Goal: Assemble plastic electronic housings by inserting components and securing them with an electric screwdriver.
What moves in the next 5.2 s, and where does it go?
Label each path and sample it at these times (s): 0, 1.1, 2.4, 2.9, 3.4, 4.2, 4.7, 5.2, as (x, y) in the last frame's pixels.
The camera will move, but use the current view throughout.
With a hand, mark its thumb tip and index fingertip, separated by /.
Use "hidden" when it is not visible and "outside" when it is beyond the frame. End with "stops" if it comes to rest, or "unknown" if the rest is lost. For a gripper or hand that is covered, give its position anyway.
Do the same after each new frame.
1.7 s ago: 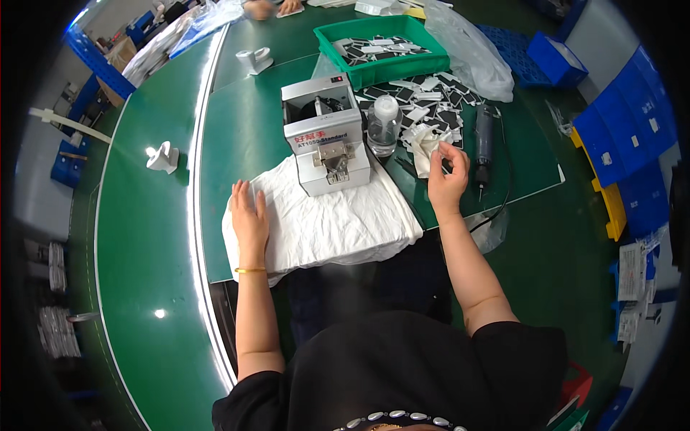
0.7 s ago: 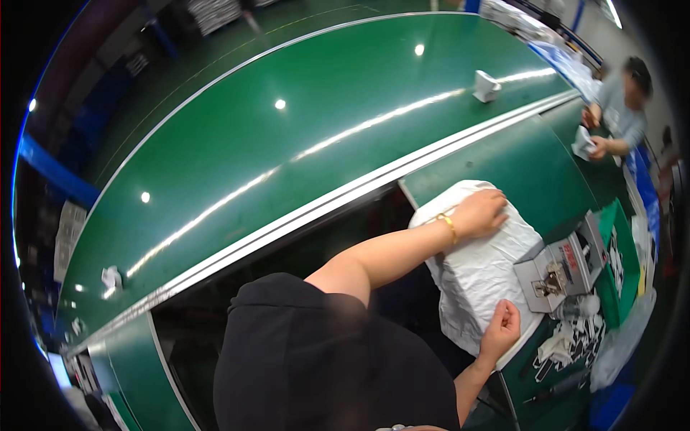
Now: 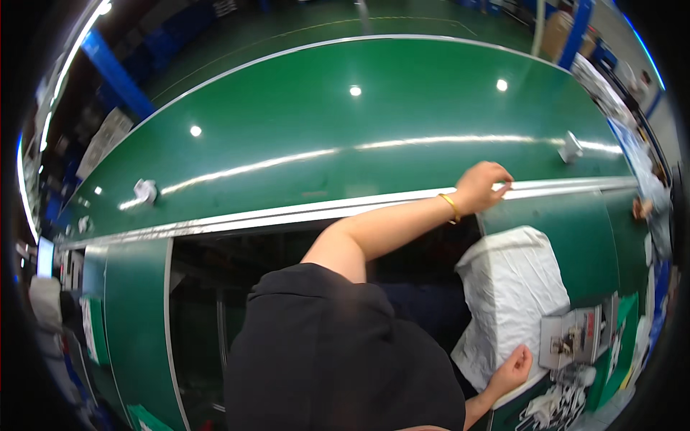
left hand: (510, 189)/(509, 185) (560, 275)/(559, 271) (564, 268)/(556, 273) stops

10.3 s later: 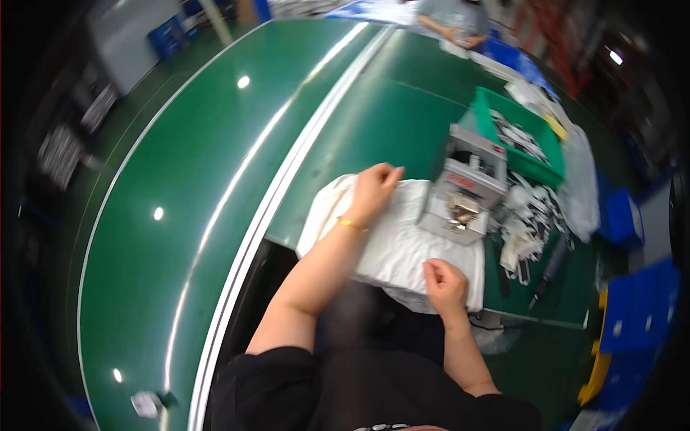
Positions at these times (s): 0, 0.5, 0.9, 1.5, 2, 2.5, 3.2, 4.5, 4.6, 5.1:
white plastic housing: (147, 404) (147, 404) (147, 404) (136, 375) (157, 324) (354, 305) (423, 298) (438, 299) (432, 289) (430, 289)
small white battery cover: hidden hidden hidden hidden hidden (525, 251) (433, 305) (440, 305) (433, 293) (431, 293)
left hand: (398, 170)/(393, 178) (401, 173)/(396, 178) (155, 324)/(136, 314) (132, 367)/(124, 361) (153, 322)/(142, 285) (307, 319)/(275, 240) (429, 324)/(431, 248) (438, 333)/(449, 263) (432, 324)/(435, 252) (426, 315)/(437, 269)
right hand: (425, 265)/(429, 264) (435, 260)/(436, 258) (434, 259)/(435, 256) (414, 269)/(419, 266) (516, 262)/(520, 256) (524, 267)/(529, 247) (434, 301)/(442, 282) (448, 298)/(463, 265) (508, 268)/(518, 252) (556, 258)/(554, 256)

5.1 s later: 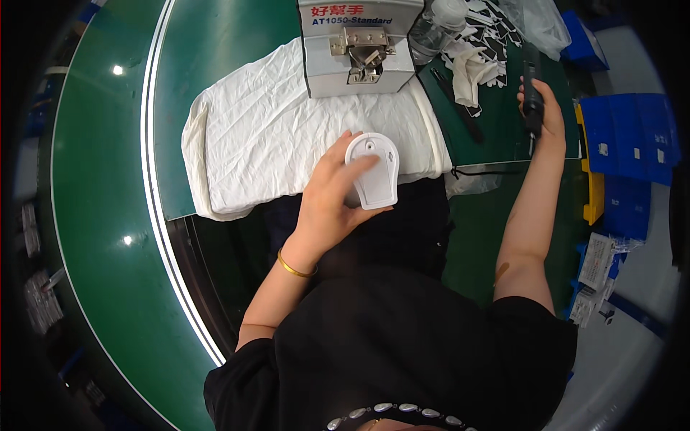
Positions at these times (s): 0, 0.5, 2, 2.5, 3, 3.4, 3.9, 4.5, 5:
dark electric screwdriver: (532, 95) outside (493, 121) (495, 110) (532, 91) (521, 94) stops
small white wiping rag: (471, 73) (471, 73) (471, 73) (471, 73) (471, 73) (471, 73) (478, 82) (354, 135) (436, 131)
left hand: (383, 204)/(366, 144) (379, 204)/(387, 166) (381, 206)/(394, 168) (381, 207)/(394, 167) (381, 202)/(390, 169) (378, 202)/(388, 169) (381, 205)/(396, 172) stops
right hand: (530, 82)/(524, 79) outside (419, 119)/(444, 14) (410, 113)/(431, 14) (518, 71)/(526, 74) (495, 69)/(512, 56) (477, 78)/(478, 68) (375, 146)/(360, 143) (418, 123)/(411, 117)

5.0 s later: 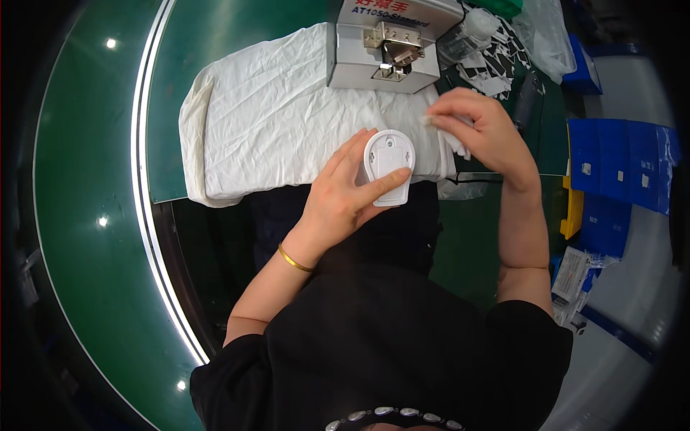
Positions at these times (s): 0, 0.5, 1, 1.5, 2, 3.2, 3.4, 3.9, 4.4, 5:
white plastic housing: (388, 167) (381, 166) (377, 164) (379, 162) (375, 162) (99, 114) (104, 122) (119, 52) stops
small white wiping rag: (450, 135) (404, 191) (383, 192) (400, 178) (462, 104) (478, 99) stops
left hand: (383, 204)/(406, 170) (392, 196)/(349, 117) (389, 193)/(344, 114) (387, 195)/(352, 114) (382, 193)/(388, 145) (113, 121)/(100, 133) (115, 124)/(106, 141) (225, 97)/(190, 76) (248, 89)/(218, 70) (178, 113)/(157, 104)
right hand: (431, 124)/(425, 118) (417, 197)/(408, 191) (399, 192)/(388, 187) (414, 189)/(401, 185) (462, 91)/(465, 77) (434, 109)/(440, 97) (433, 108)/(438, 98) (444, 108)/(447, 102) (436, 109)/(440, 107) (443, 97)/(445, 91)

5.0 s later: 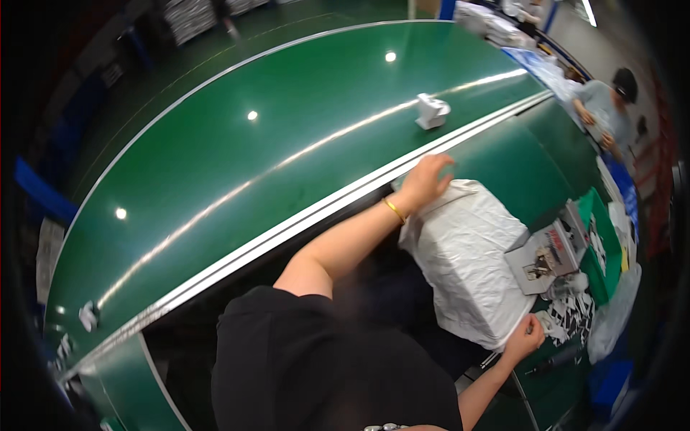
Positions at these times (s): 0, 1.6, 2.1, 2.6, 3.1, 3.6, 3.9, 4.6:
handful of black-and-white covers: hidden hidden hidden hidden (577, 235) (579, 235) (606, 250) (569, 301)
left hand: (447, 178)/(448, 162) (505, 193)/(491, 205) (507, 200)/(491, 212) (526, 184)/(522, 191) (516, 199)/(512, 201) (520, 206)/(515, 207) (520, 201)/(513, 204) (517, 201)/(512, 204)
right hand: (528, 317)/(531, 315) (519, 316)/(521, 317) (532, 322)/(536, 323) (585, 240)/(597, 237) (569, 235)/(577, 215) (574, 228)/(579, 236) (602, 243)/(602, 249) (595, 253)/(597, 263)

